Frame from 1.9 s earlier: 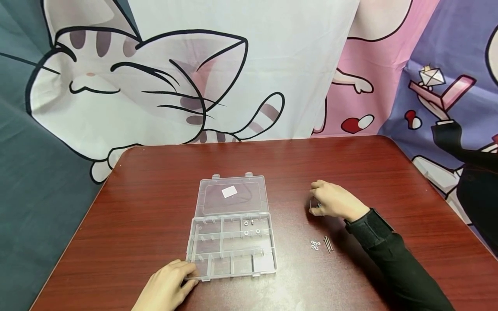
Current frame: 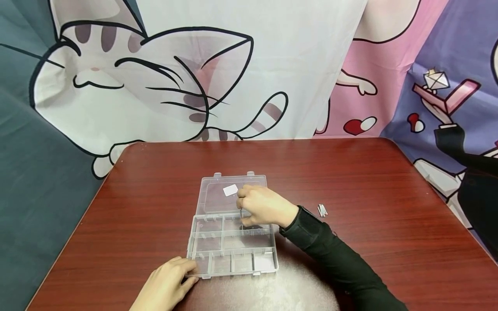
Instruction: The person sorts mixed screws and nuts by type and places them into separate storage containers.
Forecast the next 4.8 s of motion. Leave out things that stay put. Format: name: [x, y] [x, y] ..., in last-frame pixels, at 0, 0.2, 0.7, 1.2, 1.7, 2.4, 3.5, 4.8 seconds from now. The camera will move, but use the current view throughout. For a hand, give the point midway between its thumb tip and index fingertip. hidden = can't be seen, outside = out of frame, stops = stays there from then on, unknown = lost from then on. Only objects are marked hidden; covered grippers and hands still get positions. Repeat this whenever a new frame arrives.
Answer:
small silver screw: [240, 213] [238, 215] [236, 222] [231, 226] stops
right hand: [238, 217] [235, 219] [233, 217] [236, 215] [257, 206] [298, 199] [317, 211] [315, 212]

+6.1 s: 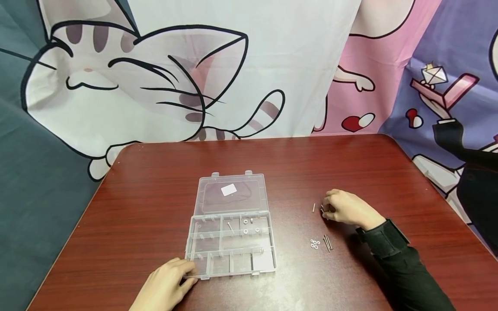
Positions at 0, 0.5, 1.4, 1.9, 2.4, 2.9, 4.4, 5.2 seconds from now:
small silver screw: [322, 210] [319, 213] [311, 204] [293, 200] [272, 200] [256, 204] [235, 228] [236, 228]
right hand: [320, 214] [321, 215] [312, 207] [294, 201] [274, 201] [255, 205] [225, 216] [232, 206]

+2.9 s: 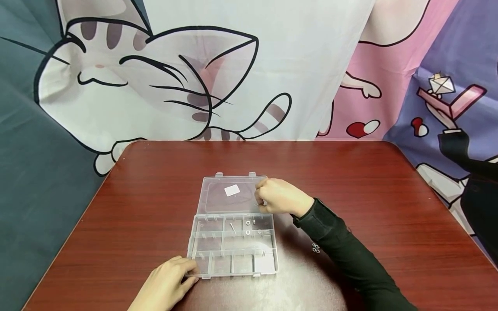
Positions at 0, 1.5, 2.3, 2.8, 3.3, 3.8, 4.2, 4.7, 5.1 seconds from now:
small silver screw: [260, 205] [239, 228] stops
right hand: [260, 206] [229, 215] [236, 207] [253, 195] [278, 190] [302, 196] [310, 204] [313, 213] [313, 213]

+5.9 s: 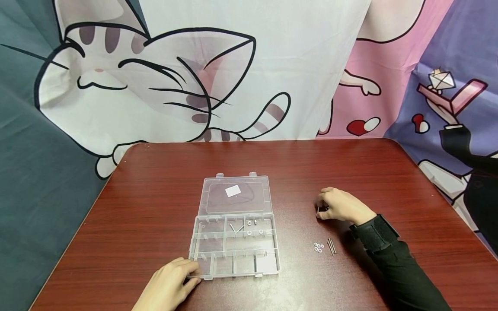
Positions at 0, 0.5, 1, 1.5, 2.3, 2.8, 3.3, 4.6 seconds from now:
small silver screw: [317, 211] [315, 209] [311, 202] [296, 197] [269, 197] [252, 203] [240, 212] [230, 226]
right hand: [314, 213] [311, 211] [306, 202] [292, 199] [266, 199] [249, 205] [236, 214] [226, 219]

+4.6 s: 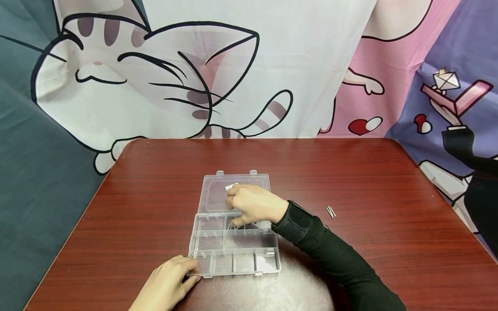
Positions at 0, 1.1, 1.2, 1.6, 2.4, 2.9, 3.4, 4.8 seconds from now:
right hand: [227, 217] [246, 205] [248, 203] [259, 196] [290, 192] [311, 197] [325, 202] [326, 213]

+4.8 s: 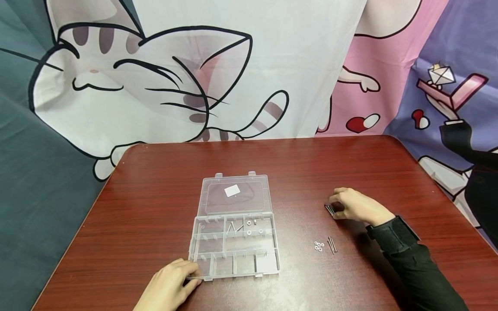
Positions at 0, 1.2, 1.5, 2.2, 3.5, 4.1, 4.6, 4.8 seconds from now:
small silver screw: [331, 210] [331, 210] [330, 210] [328, 206] [290, 193] [267, 192] [246, 202] [241, 205]
right hand: [325, 212] [324, 213] [324, 213] [323, 208] [285, 195] [261, 194] [241, 204] [236, 209]

